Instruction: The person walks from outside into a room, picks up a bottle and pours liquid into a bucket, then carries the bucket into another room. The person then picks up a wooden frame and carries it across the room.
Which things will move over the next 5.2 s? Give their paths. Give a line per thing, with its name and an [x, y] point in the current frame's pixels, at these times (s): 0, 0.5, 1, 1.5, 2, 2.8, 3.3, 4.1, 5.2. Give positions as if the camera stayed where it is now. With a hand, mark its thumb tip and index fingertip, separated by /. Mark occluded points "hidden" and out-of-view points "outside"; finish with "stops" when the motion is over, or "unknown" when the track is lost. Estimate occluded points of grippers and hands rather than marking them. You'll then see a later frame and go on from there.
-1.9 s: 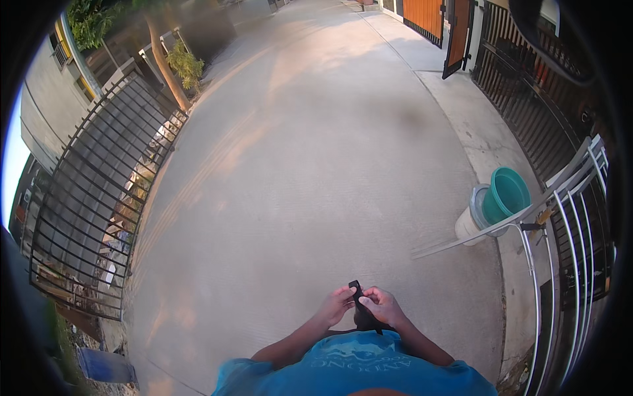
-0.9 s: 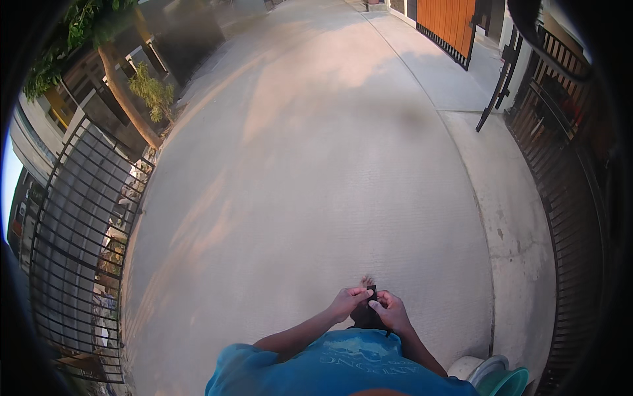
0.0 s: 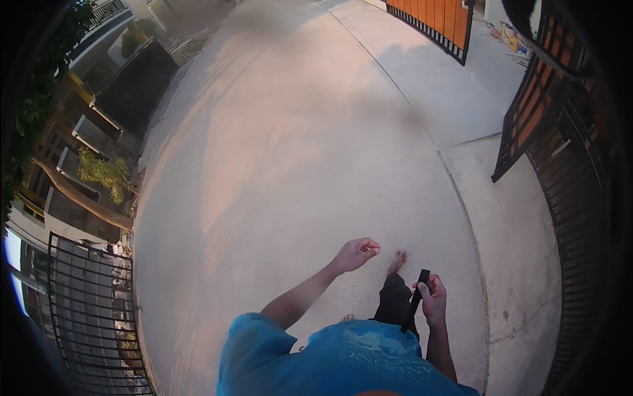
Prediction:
left hand: [378, 250]/[375, 249] [331, 221]/[331, 224] [389, 84]/[388, 85] [436, 70]/[433, 73] [466, 47]/[465, 49] [468, 37]/[467, 38] [475, 14]/[474, 15] [451, 3]/[450, 4] outside
right hand: [421, 282]/[421, 279] [455, 138]/[455, 139] [468, 72]/[469, 73] [486, 46]/[486, 47] [503, 33]/[503, 34] [502, 16]/[501, 17] [492, 8]/[492, 8] outside outside

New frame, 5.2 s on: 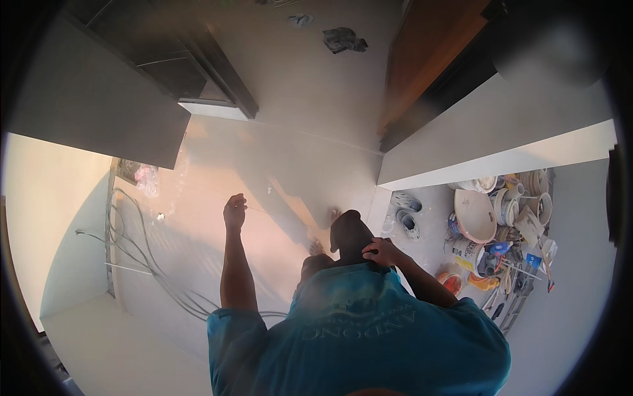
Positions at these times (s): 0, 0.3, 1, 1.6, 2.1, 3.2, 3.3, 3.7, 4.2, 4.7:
blue plastic bottle: [500, 247] [500, 247] [500, 247] [500, 247] [500, 247] [500, 247] [500, 247] [500, 247] [498, 248] [509, 261]
translucent white bottle cap: hidden hidden hidden hidden hidden hidden hidden [516, 256] [508, 243] [519, 265]
left hand: [242, 202]/[244, 198] [271, 132]/[272, 133] [279, 23]/[276, 28] outside/[305, 1] [357, 30]/[355, 29] [425, 241]/[423, 238] [433, 237]/[432, 233] [475, 256]/[475, 248] [494, 245]/[497, 234] [501, 262]/[506, 251]
right hand: [364, 257]/[365, 252] [353, 161]/[354, 160] [369, 47]/[370, 50] [342, 7]/[344, 10] [311, 71]/[311, 76] [290, 263]/[288, 263] [313, 303]/[312, 304] [388, 344]/[391, 345] [428, 326]/[425, 326] [468, 307]/[469, 307]

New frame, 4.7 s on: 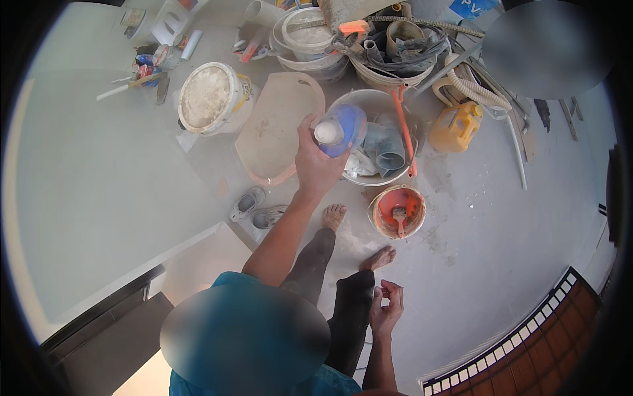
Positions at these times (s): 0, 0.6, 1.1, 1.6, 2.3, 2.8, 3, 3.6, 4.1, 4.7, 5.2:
blue plastic bottle: [341, 130] [398, 269] [398, 294] [392, 266] [388, 250] [386, 246] [384, 248] [383, 253] stops
translucent white bottle cap: [327, 133] [393, 277] [384, 289] [400, 258] [377, 237] [350, 254] [354, 253] [353, 252] [355, 250] stops
left hand: [349, 144]/[318, 120] [404, 289]/[393, 249] [412, 294]/[404, 288] [387, 273]/[390, 254] [361, 236]/[356, 237] [337, 259]/[333, 258] [340, 259]/[336, 258] [339, 257]/[336, 256] [342, 256]/[339, 255] [343, 253]/[341, 252] [344, 252]/[342, 250]
right hand: [376, 290]/[383, 284] [391, 275]/[408, 257] [384, 293]/[400, 278] [387, 272]/[403, 260] [384, 260]/[398, 249] [382, 251]/[395, 244] [383, 248]/[397, 241] [382, 248]/[397, 243] [381, 249]/[396, 244] stops

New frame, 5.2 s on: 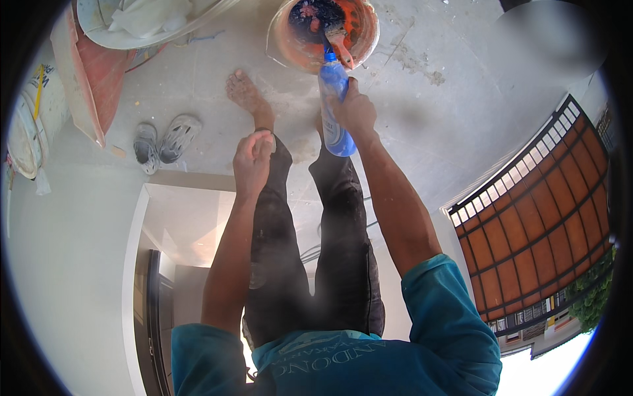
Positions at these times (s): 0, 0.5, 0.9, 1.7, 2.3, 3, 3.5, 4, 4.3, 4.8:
blue plastic bottle: [335, 104] [336, 106] [336, 105] [331, 76] [321, 108] [312, 126] [261, 149] hidden hidden outside
translucent white bottle cap: [263, 147] [262, 139] [261, 133] [264, 103] [264, 110] [264, 132] [204, 176] hidden hidden [80, 11]
left hand: [269, 139]/[267, 134] [269, 131]/[268, 126] [270, 126]/[269, 122] [275, 96]/[274, 86] [267, 114]/[262, 108] [261, 133]/[243, 118] [212, 197]/[195, 167] unknown
right hand: [331, 101]/[349, 87] [331, 101]/[350, 89] [331, 99]/[352, 81] [329, 98]/[347, 74] [328, 116]/[313, 93] [317, 134]/[304, 112] [272, 163]/[250, 134] [65, 176]/[35, 129] [245, 130]/[246, 105] [335, 59]/[345, 51]

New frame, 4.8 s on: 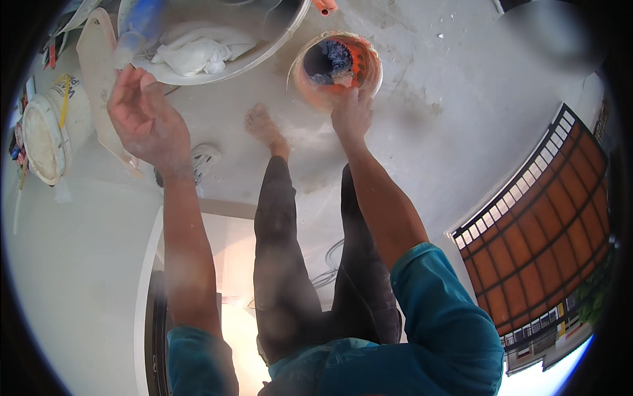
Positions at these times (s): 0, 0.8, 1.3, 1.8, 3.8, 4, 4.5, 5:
small orange bucket with a paintbrush: [337, 71] [334, 100] [260, 272] [228, 331] [87, 320] [69, 307] [38, 281] hidden
left hand: [166, 74]/[145, 67] [323, 137]/[316, 127] [282, 299]/[273, 282] [255, 337]/[251, 328] [97, 323]/[96, 319] [76, 311]/[76, 306] [43, 284]/[43, 278] unknown
right hand: [339, 102]/[347, 95] [426, 161]/[429, 154] [397, 242]/[402, 210] [281, 287]/[278, 265] [60, 282]/[59, 279] [53, 276]/[51, 273] [47, 244]/[48, 242] unknown

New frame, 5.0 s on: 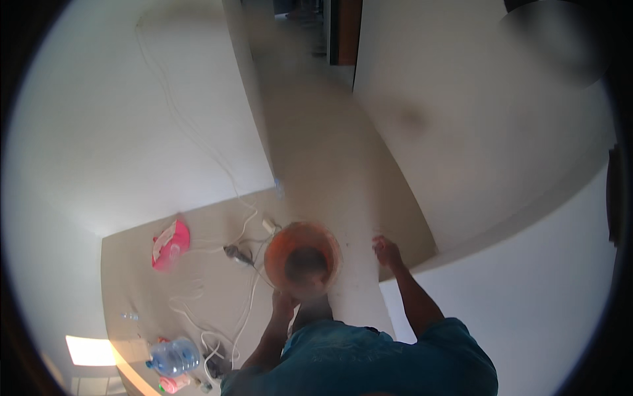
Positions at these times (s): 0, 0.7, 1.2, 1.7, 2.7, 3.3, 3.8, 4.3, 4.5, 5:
small orange bucket with a paintbrush: [302, 258] [310, 112] [304, 90] [297, 71] [282, 62] [270, 83] [260, 93] [260, 93] [260, 93] hidden
left hand: [291, 284]/[290, 278] [305, 128]/[302, 130] [299, 101]/[297, 104] [293, 80]/[291, 83] [279, 68]/[279, 70] [278, 92]/[275, 93] [264, 99]/[263, 103] [273, 95]/[275, 97] [284, 87]/[285, 91] [284, 57]/[283, 61]
right hand: [374, 249]/[374, 244] [389, 191]/[388, 194] [353, 126]/[355, 127] [361, 130]/[361, 132] [330, 86]/[331, 88] [311, 73]/[312, 75] [306, 73]/[307, 75] [304, 70]/[306, 72] [300, 63]/[300, 66] [302, 52]/[302, 55]

